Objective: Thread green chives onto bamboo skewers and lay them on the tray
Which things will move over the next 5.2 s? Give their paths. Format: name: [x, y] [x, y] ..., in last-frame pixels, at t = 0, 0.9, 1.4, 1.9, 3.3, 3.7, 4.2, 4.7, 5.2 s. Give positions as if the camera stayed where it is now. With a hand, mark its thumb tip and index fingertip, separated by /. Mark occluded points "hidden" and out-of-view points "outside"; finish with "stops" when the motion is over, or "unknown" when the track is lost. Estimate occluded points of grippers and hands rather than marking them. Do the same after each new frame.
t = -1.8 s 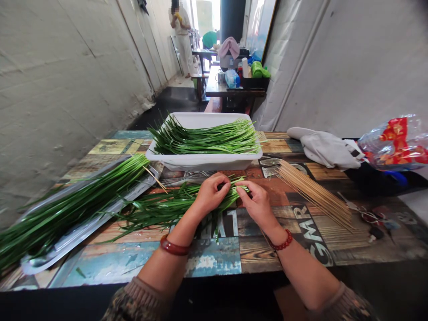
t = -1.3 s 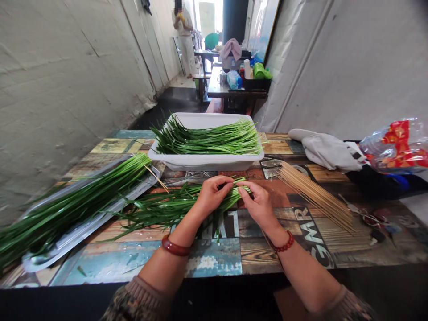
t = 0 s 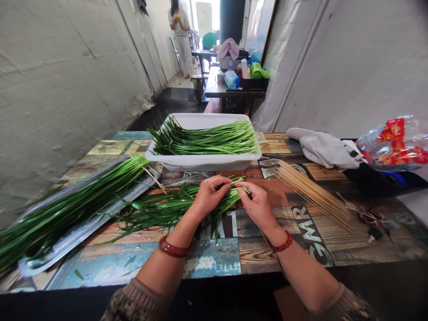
bunch of green chives: [174, 209] [174, 208] [173, 209] [173, 208] [198, 200] [192, 219] [203, 203] [188, 222] [201, 212]
bamboo skewer: [261, 232] [260, 231] [261, 235] [263, 237] [251, 171] [242, 188] [268, 178] [266, 182] [268, 267]
left hand: [231, 184]/[233, 185] [230, 186]/[234, 186] [231, 188]/[234, 190] [235, 192]/[236, 190] [196, 195]/[197, 161] [220, 205]/[235, 187] [186, 173]/[193, 189] [221, 250]/[231, 193] [206, 220]/[205, 211]
right hand: [239, 189]/[234, 186] [239, 190]/[239, 177] [238, 190]/[239, 183] [241, 187]/[239, 183] [256, 178]/[247, 176] [248, 189]/[238, 188] [275, 185]/[263, 180] [276, 192]/[258, 179] [251, 222]/[246, 216]

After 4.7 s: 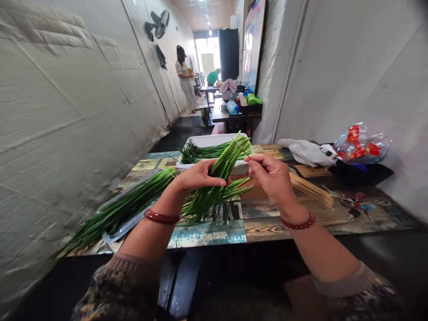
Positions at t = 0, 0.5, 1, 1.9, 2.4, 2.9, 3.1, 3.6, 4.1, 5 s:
bunch of green chives: [214, 181] [217, 194] [222, 201] [217, 201] [223, 204] [210, 205] [209, 205] [206, 208] [206, 208] [203, 202]
bamboo skewer: [247, 160] [263, 227] [265, 215] [260, 223] [266, 228] [264, 219] [265, 221] [267, 227] [266, 228] [261, 220]
left hand: [229, 187]/[234, 173] [221, 199]/[220, 196] [248, 187]/[246, 188] [242, 186]/[237, 189] [247, 187]/[244, 194] [247, 190]/[243, 199] [247, 189]/[244, 198] [246, 192]/[244, 199] [238, 188]/[240, 189] [236, 177]/[238, 176]
right hand: [251, 163]/[245, 161] [250, 198]/[248, 198] [251, 195]/[247, 196] [242, 190]/[241, 190] [249, 196]/[246, 201] [250, 197]/[248, 203] [250, 198]/[248, 204] [248, 193]/[248, 197] [248, 192]/[247, 195] [244, 186]/[244, 189]

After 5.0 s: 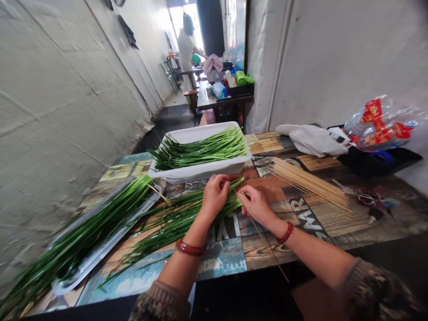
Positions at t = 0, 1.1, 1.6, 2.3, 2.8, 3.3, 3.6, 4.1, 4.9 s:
bamboo skewer: [263, 239] [263, 230] [258, 224] [259, 221] [259, 222] [259, 221] [260, 221] [261, 223] [264, 224]
left hand: [226, 183]/[228, 180] [224, 183]/[225, 184] [225, 183]/[227, 184] [229, 184]/[229, 185] [229, 184]/[230, 186] [229, 186]/[230, 187] [229, 186]/[230, 188] [232, 188]/[233, 193] [231, 187]/[233, 195]
right hand: [238, 194]/[238, 197] [234, 190]/[236, 194] [232, 188]/[228, 187] [233, 187]/[230, 187] [233, 187]/[231, 188] [234, 187]/[234, 176] [233, 187]/[233, 180] [234, 187]/[236, 187] [235, 184]/[236, 188]

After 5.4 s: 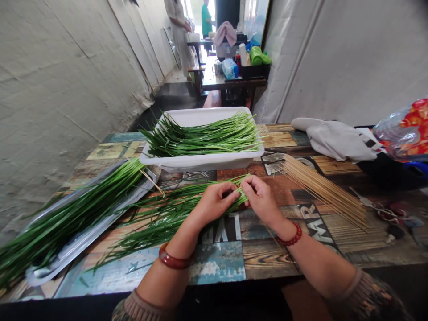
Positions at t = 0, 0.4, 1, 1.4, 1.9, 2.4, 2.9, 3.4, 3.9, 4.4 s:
bunch of green chives: [177, 218] [175, 227] [176, 228] [175, 228] [175, 224] [178, 222] stops
left hand: [239, 193]/[237, 200] [228, 182]/[230, 182] [226, 187]/[227, 186] [225, 188]/[227, 187] [223, 181]/[228, 175] [228, 181]/[231, 184] [233, 185]/[234, 192] [232, 183]/[233, 187] [230, 183]/[233, 186] [230, 181]/[231, 183]
right hand: [242, 184]/[241, 189] [237, 189]/[240, 193] [234, 194]/[238, 198] [234, 193]/[237, 196] [238, 188]/[236, 188] [244, 182]/[241, 184] [249, 179]/[248, 183] [271, 170]/[267, 168] [256, 183]/[257, 183] [244, 189]/[243, 187]

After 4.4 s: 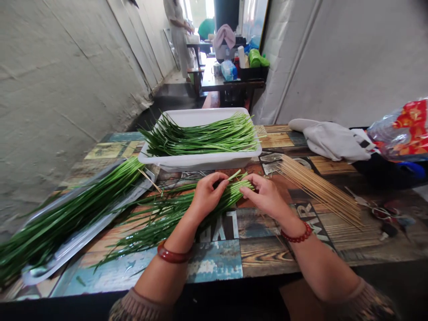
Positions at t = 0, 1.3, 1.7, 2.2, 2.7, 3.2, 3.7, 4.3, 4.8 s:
bunch of green chives: [177, 220] [178, 221] [178, 221] [179, 221] [178, 222] [178, 221] [179, 221] [175, 227] [175, 228]
bamboo skewer: [272, 227] [269, 228] [269, 229] [268, 231] [268, 232] [269, 234] [270, 233] [271, 242] [267, 247]
left hand: [228, 180]/[229, 182] [229, 181]/[235, 180] [230, 182]/[236, 180] [230, 182]/[235, 181] [231, 184]/[235, 182] [233, 185]/[238, 183] [236, 192]/[236, 194] [227, 195]/[227, 189] [230, 197]/[234, 197]
right hand: [241, 188]/[241, 186] [240, 186]/[235, 182] [240, 185]/[235, 183] [240, 185]/[236, 184] [241, 186]/[240, 171] [243, 181]/[241, 180] [240, 184]/[240, 186] [241, 200]/[242, 200] [240, 205]/[244, 206]

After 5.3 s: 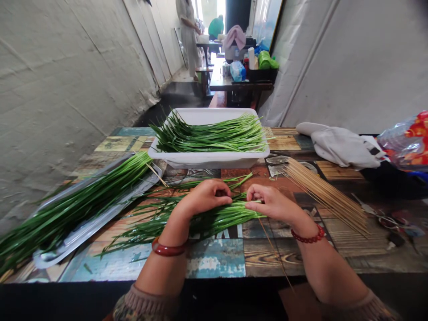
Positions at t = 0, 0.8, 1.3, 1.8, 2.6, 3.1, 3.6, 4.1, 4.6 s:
bamboo skewer: [273, 247] [269, 238] [267, 235] [269, 231] [270, 232] [269, 232] [270, 232] [271, 231] [275, 235]
left hand: [231, 199]/[232, 199] [235, 183]/[241, 180] [241, 188]/[242, 178] [236, 183]/[239, 186] [239, 182]/[241, 185] [238, 182]/[241, 185] [239, 183]/[242, 187] [240, 185]/[243, 189] [240, 187]/[242, 191]
right hand: [246, 206]/[249, 204] [245, 189]/[244, 180] [246, 187]/[244, 185] [247, 186]/[244, 179] [246, 187]/[243, 180] [246, 188]/[244, 181] [246, 187]/[243, 182] stops

